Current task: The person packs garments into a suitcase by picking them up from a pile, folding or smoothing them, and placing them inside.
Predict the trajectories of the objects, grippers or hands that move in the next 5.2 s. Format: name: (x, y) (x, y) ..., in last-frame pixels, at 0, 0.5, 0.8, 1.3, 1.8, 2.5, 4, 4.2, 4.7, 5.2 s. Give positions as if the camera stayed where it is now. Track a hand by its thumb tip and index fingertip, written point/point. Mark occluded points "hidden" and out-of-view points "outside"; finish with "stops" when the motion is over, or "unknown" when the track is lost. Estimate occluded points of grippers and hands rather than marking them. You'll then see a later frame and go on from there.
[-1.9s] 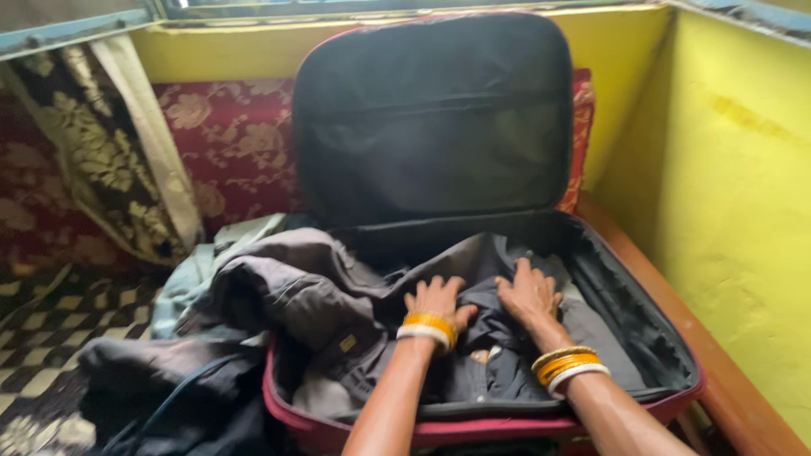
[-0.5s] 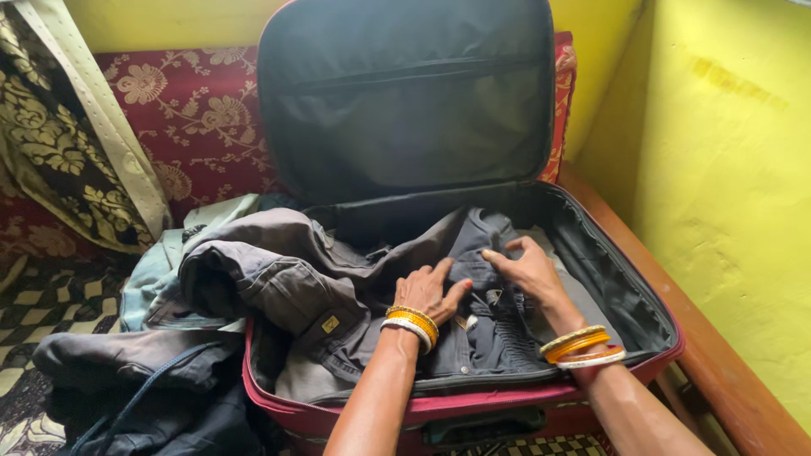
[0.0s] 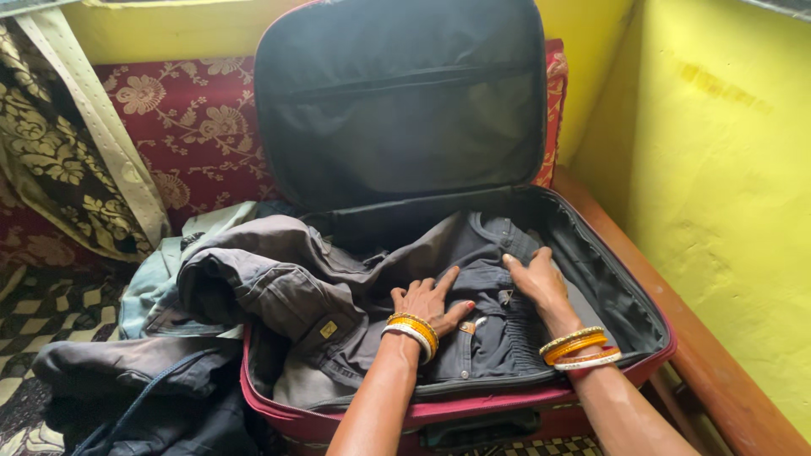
left hand: (473, 307)/(455, 266) (473, 303)/(450, 267) (473, 306)/(449, 270) (476, 287)/(446, 242) (499, 326)/(477, 270) (472, 307)/(434, 275) (361, 264)/(329, 227) (372, 277)/(367, 267) (346, 264)/(320, 236) (338, 247)/(331, 269)
right hand: (508, 258)/(539, 253) (508, 248)/(541, 236) (507, 253)/(530, 254) (501, 241)/(518, 216) (518, 239)/(539, 240) (488, 264)/(520, 241) (527, 263)/(553, 230) (524, 268)/(552, 234) (536, 264)/(543, 231) (497, 284)/(482, 270)

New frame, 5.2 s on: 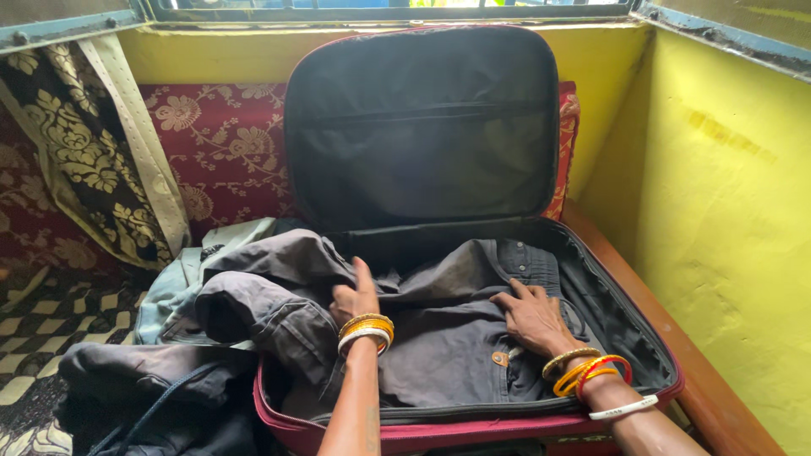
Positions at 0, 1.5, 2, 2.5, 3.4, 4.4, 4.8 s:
dark gray cargo pants: (395, 319) (392, 317) (392, 315) (380, 319) stops
left hand: (354, 267)/(345, 287) (429, 306)/(412, 291) (428, 308)/(410, 289) (473, 309)/(442, 274) (480, 308)/(459, 280) (469, 342)/(468, 267) (474, 323)/(449, 261)
right hand: (506, 312)/(492, 297) (534, 289)/(563, 271) (515, 281)/(515, 271) (493, 317)/(488, 301) (513, 268)/(492, 272) (489, 334)/(478, 319) (518, 314)/(493, 284)

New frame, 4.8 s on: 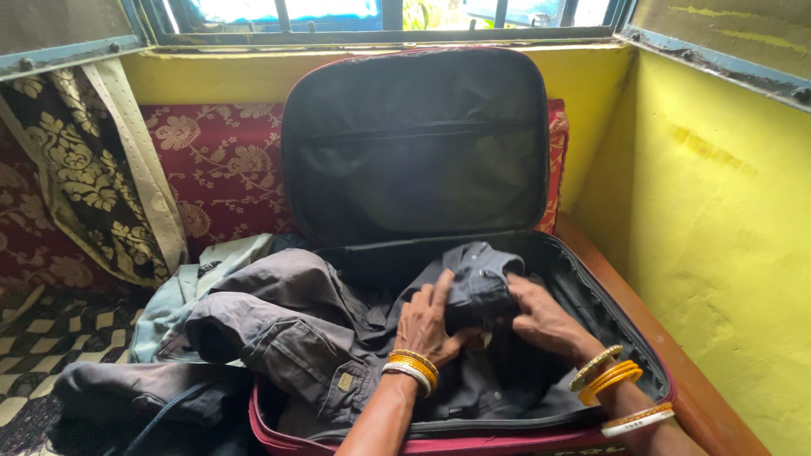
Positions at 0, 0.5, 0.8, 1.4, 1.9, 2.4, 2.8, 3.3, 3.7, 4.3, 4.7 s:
dark gray cargo pants: (374, 332) (373, 336) (375, 337) (408, 303) (412, 311) (423, 301) (429, 308) (431, 310) (431, 307) stops
left hand: (472, 335)/(446, 274) (471, 322)/(451, 298) (474, 320)/(451, 287) (423, 282)/(407, 267) (392, 322)/(374, 263) (380, 282)/(377, 264) (397, 318)/(381, 255) (364, 305)/(358, 281) (352, 278)/(345, 266) (349, 279)/(349, 269) (391, 307)/(380, 310)
right hand: (515, 326)/(490, 296) (503, 328)/(472, 289) (507, 323)/(471, 277) (572, 232)/(582, 222) (557, 276)/(546, 265) (594, 275)/(584, 255) (608, 300)/(593, 272) (638, 291)/(618, 281) (629, 294)/(609, 283) (618, 287)/(612, 272) (615, 285)/(608, 276)

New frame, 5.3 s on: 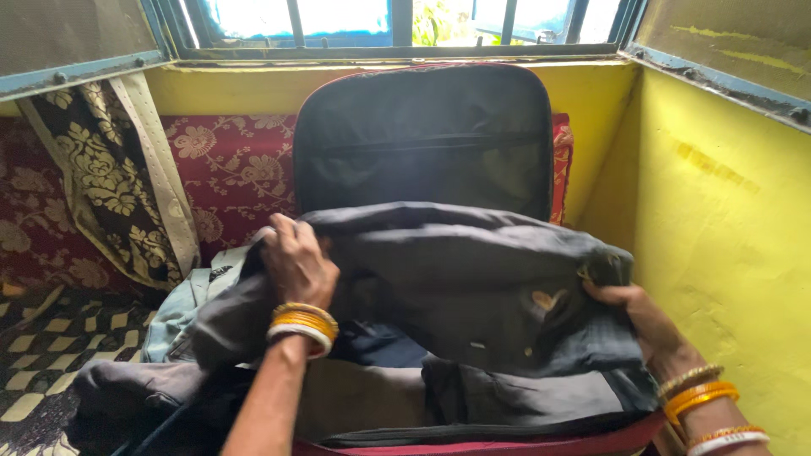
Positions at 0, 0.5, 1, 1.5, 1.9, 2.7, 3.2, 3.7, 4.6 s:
dark gray cargo pants: (418, 279) (415, 318) (433, 323) (432, 319) (431, 328) (424, 331) (427, 332) (428, 334) (417, 313)
left hand: (322, 244)/(303, 228) (388, 292)/(379, 267) (398, 298)/(385, 280) (381, 254)/(384, 249) (386, 328)/(365, 262) (389, 339)/(397, 304) (381, 308)/(382, 302) (386, 316)/(394, 294) (344, 260)/(349, 258)
right hand: (590, 287)/(573, 282) (573, 309)/(573, 291) (612, 322)/(604, 311) (596, 335)/(593, 302) (589, 337)/(591, 307) (584, 345)/(591, 303) (581, 342)/(582, 307) (579, 341)/(584, 306) (579, 306)/(566, 302)

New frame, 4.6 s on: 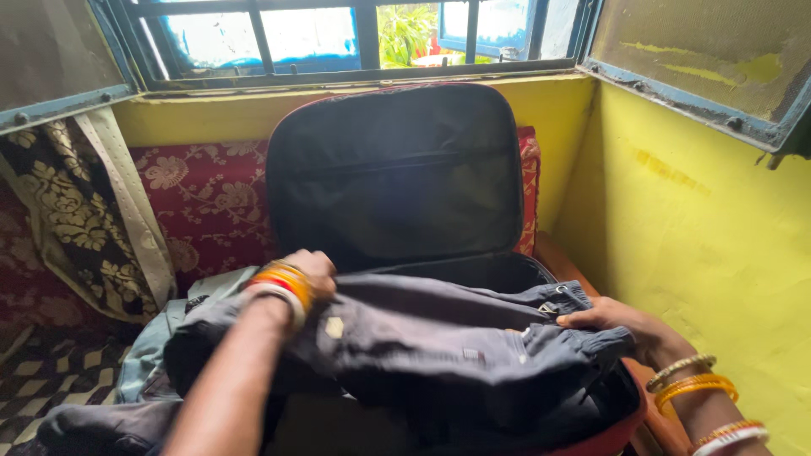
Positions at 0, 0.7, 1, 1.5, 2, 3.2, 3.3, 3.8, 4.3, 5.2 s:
dark gray cargo pants: (399, 336) (416, 339) (410, 337) (368, 319) (374, 316) (404, 355) (405, 351) (396, 358) (400, 371) (416, 373)
left hand: (321, 285)/(327, 282) (468, 372)/(455, 335) (471, 327)/(468, 332) (433, 376)/(419, 360) (440, 355)/(427, 318) (421, 362)/(420, 336) (420, 353)/(422, 337) (402, 329)/(402, 324) (417, 324)/(394, 312) (445, 349)/(416, 321)
right hand: (561, 320)/(549, 315) (583, 299)/(579, 297) (535, 244)/(532, 241) (470, 306)/(473, 310) (470, 306)/(469, 300) (469, 296)/(471, 273) (437, 331)/(439, 293) (486, 381)/(439, 335) (440, 329)/(444, 305) (486, 320)/(492, 307)

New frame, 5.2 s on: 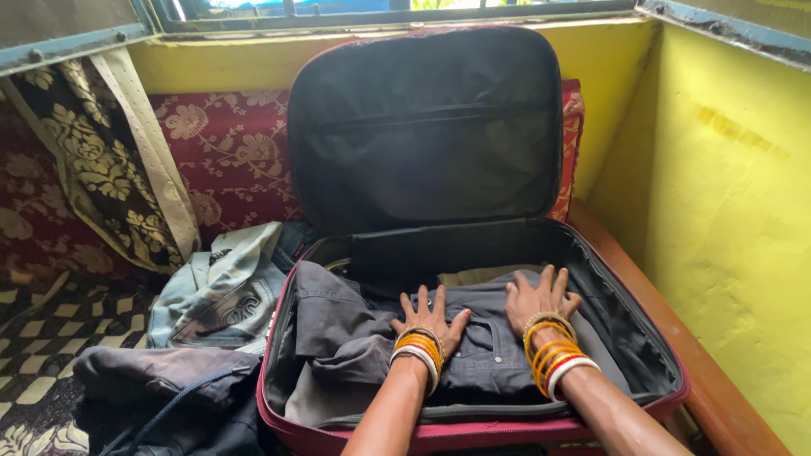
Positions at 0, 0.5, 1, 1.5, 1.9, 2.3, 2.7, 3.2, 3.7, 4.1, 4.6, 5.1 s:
dark gray cargo pants: (437, 336) (434, 337) (420, 338) (422, 337) (436, 332) (460, 322) (459, 323) (445, 329) (445, 327) (452, 328) (444, 319) (442, 318)
left hand: (468, 313)/(439, 285) (453, 319)/(438, 288) (423, 291)/(401, 288) (402, 305)/(393, 301) (369, 305)/(359, 300) (389, 287)/(369, 286) (381, 280)/(368, 282) (371, 306)/(347, 288) (428, 269)/(415, 263) (346, 264)/(332, 279) (370, 220)/(356, 195) (332, 204)/(303, 179)
right hand: (511, 287)/(517, 274) (461, 306)/(468, 284) (435, 339)/(438, 293) (438, 394)/(419, 317) (453, 350)/(440, 295) (520, 273)/(504, 273) (519, 305)/(515, 281) (455, 370)/(444, 352) (440, 303)/(440, 261) (443, 276)/(441, 280) (442, 280)/(441, 286) (466, 279)/(473, 266)

